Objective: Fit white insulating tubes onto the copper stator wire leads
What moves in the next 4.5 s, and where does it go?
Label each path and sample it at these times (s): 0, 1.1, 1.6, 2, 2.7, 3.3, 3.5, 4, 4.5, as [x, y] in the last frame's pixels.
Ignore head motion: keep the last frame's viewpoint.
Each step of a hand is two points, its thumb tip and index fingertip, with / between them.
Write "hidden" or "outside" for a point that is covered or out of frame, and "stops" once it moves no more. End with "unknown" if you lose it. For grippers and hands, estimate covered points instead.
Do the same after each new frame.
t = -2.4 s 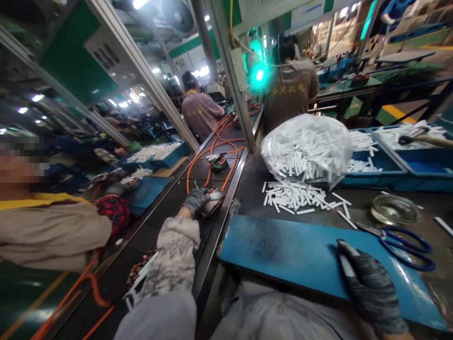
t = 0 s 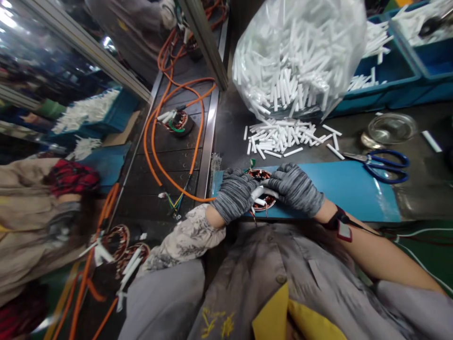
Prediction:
copper-wound stator with white sleeved leads: [260, 190] [262, 189] [261, 190] [261, 191] [263, 189] [256, 179] [254, 179] [250, 176] [251, 177]
left hand: [261, 188]/[255, 187] [262, 193]/[270, 181] [263, 195]/[272, 178] [260, 199]/[263, 195] [254, 205]/[263, 176] [265, 199]/[262, 163] [262, 198]/[259, 168] [264, 192]/[263, 184] [264, 192]/[265, 183]
right hand: [262, 190]/[261, 186] [267, 193]/[262, 189] [266, 198]/[262, 195] [262, 196]/[262, 196] [279, 212]/[273, 206] [266, 171]/[270, 179] [252, 172]/[260, 178] [299, 168]/[301, 174] [309, 165]/[310, 160]

